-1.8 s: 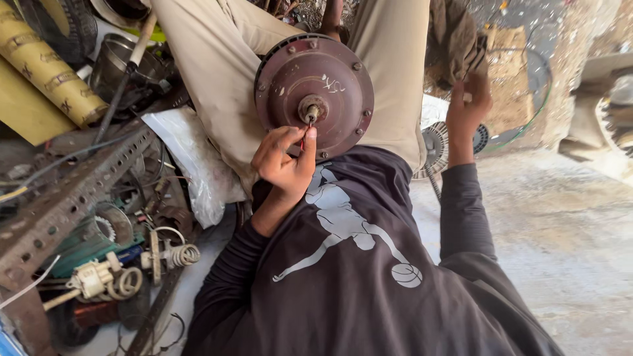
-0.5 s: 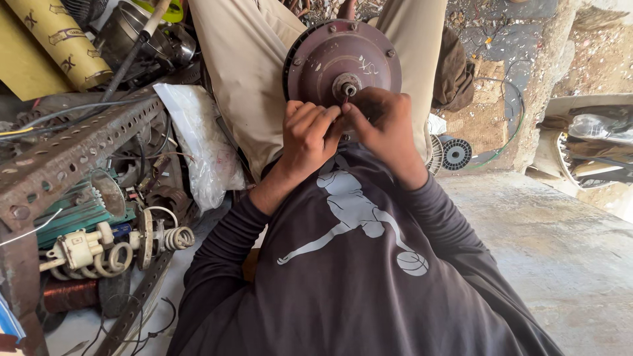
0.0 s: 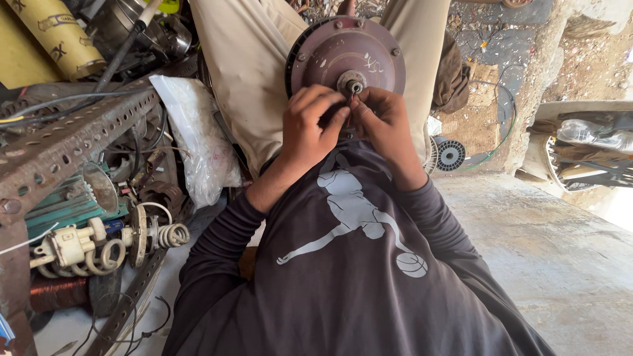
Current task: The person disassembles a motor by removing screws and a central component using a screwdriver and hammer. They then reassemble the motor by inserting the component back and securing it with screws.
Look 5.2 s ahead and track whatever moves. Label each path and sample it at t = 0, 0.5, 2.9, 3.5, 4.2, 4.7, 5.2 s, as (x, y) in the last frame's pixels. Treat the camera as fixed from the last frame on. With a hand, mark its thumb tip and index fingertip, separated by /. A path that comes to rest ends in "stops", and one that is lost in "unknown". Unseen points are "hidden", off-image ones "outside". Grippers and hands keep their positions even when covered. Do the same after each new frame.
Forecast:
silver capacitor with metal bracket: hidden hidden (454, 8) (369, 46) (367, 67) (370, 65) (392, 99)
left hand: (345, 108)/(340, 97) (346, 113)/(339, 113) (361, 99)/(349, 63) (358, 69)/(367, 16) (351, 89)/(362, 62) (363, 96)/(366, 72) (384, 113)/(394, 89)
right hand: (353, 100)/(352, 109) (358, 110)/(359, 109) outside (373, 76)/(389, 57) (355, 102)/(377, 85) (358, 102)/(380, 83) (390, 96)/(399, 81)

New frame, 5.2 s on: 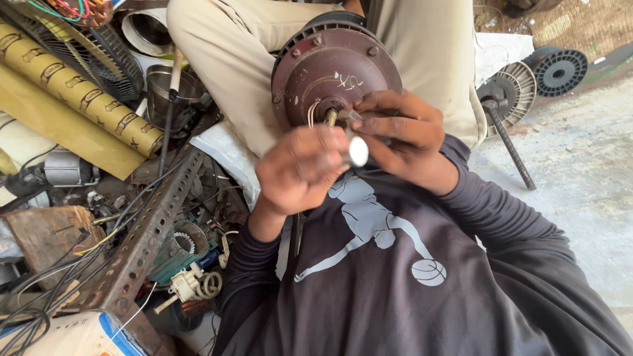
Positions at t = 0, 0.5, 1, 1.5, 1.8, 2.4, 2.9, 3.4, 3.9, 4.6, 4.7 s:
maroon round fan motor: (336, 83) (336, 83) (336, 83) (343, 81) (346, 80) (335, 80) (338, 79) (339, 76) (339, 75) (363, 70) (363, 70)
silver capacitor with metal bracket: (351, 146) (343, 130) (343, 130) (344, 130) (346, 130) (492, 55) (466, 55) (466, 61) (448, 65) (381, 117) (376, 120)
left hand: (348, 164)/(335, 154) (351, 153)/(357, 153) (352, 152)/(339, 147) (358, 149)/(312, 97) (360, 152)/(325, 97) (335, 130)/(315, 104) (336, 125)/(318, 108) (331, 113)/(317, 105) (333, 115)/(323, 103) (364, 157)/(319, 93) (373, 161)/(323, 99)
right hand: (358, 130)/(356, 119) (361, 133)/(352, 118) (360, 128)/(357, 111) (358, 130)/(358, 112) (354, 133)/(359, 112) (504, 57)/(498, 53) (498, 55)/(484, 45) (496, 61)/(478, 59) (480, 61)/(477, 49) (394, 116)/(392, 98) (388, 117)/(387, 99)

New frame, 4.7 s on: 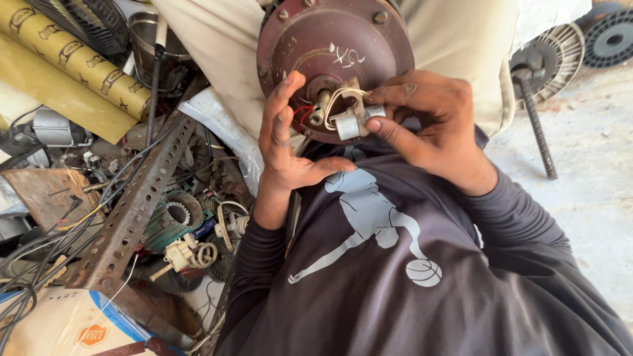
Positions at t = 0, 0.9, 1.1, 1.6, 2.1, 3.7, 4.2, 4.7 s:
maroon round fan motor: (335, 65) (335, 65) (335, 65) (342, 61) (345, 61) (330, 34) (330, 86) (330, 86)
silver capacitor with metal bracket: (359, 122) (344, 122) (342, 123) (336, 124) (338, 127) (348, 139) hidden hidden
left hand: (355, 168)/(286, 104) (308, 137)/(261, 104) (356, 144)/(286, 95) (348, 139)/(314, 87) (358, 140)/(328, 77) (370, 148)/(298, 85) unknown
right hand: (374, 120)/(374, 97) (354, 123)/(355, 100) (352, 127)/(355, 102) (350, 132)/(353, 106) (356, 138)/(352, 106) outside (548, 73)/(582, 67) (506, 51)/(512, 44)

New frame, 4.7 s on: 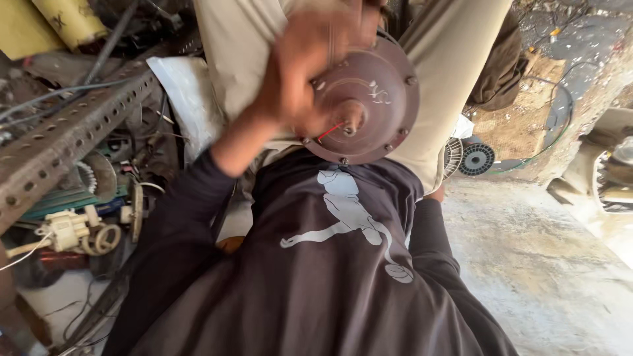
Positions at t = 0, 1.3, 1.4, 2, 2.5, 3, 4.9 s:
maroon round fan motor: (356, 97) (343, 106) (343, 110) (341, 107) (345, 105) (346, 106) (361, 94)
claw hammer with rebar handle: hidden (408, 150) (411, 147) (431, 154) (440, 156) (424, 163) (359, 161)
right hand: (425, 146)/(428, 144) (426, 190)/(426, 184) (413, 184)/(422, 177) (433, 173)/(436, 196) (436, 175)/(437, 190) (423, 179)/(424, 188) (403, 182)/(394, 166)

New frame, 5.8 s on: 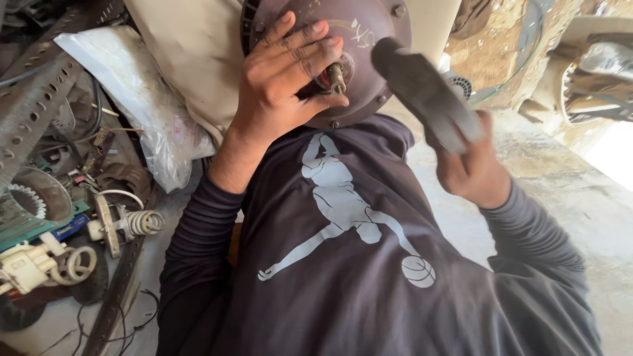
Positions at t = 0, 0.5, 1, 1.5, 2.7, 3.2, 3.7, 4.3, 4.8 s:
maroon round fan motor: (328, 51) (337, 47) (358, 20) (376, 20) (365, 68) (351, 89) (351, 92) (390, 24) (405, 28)
claw hammer with rebar handle: (433, 103) (408, 78) (467, 77) hidden (417, 167) stops
left hand: (349, 94)/(338, 44) (356, 90)/(346, 41) (357, 82)/(351, 65) (353, 86)/(370, 74) (346, 108)/(351, 93) (327, 124)/(318, 119) (326, 119)/(318, 115) (369, 92)/(370, 51) (355, 69)/(352, 55)
right hand: (444, 135)/(433, 128) (419, 105)/(433, 125) (459, 90)/(454, 107) (404, 116)/(409, 130) outside unknown

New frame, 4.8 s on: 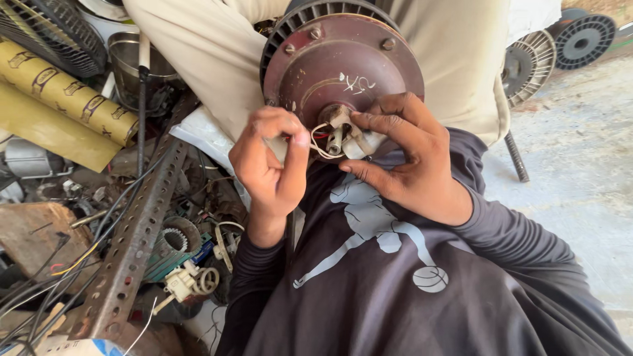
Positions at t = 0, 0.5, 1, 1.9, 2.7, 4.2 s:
maroon round fan motor: (342, 79) (346, 72) (348, 73) (342, 72) (343, 79) (317, 88)
silver capacitor with metal bracket: (362, 142) (357, 139) (353, 141) (348, 139) (344, 146) (335, 138)
left hand: (303, 137)/(293, 129) (359, 148)/(318, 111) (361, 145)/(323, 101) (364, 138)/(339, 106) (356, 147)/(330, 108) (350, 148)/(321, 107)
right hand: (341, 170)/(358, 116) (347, 160)/(357, 115) (357, 152)/(359, 120) (357, 144)/(355, 118) (356, 161)/(355, 130) outside

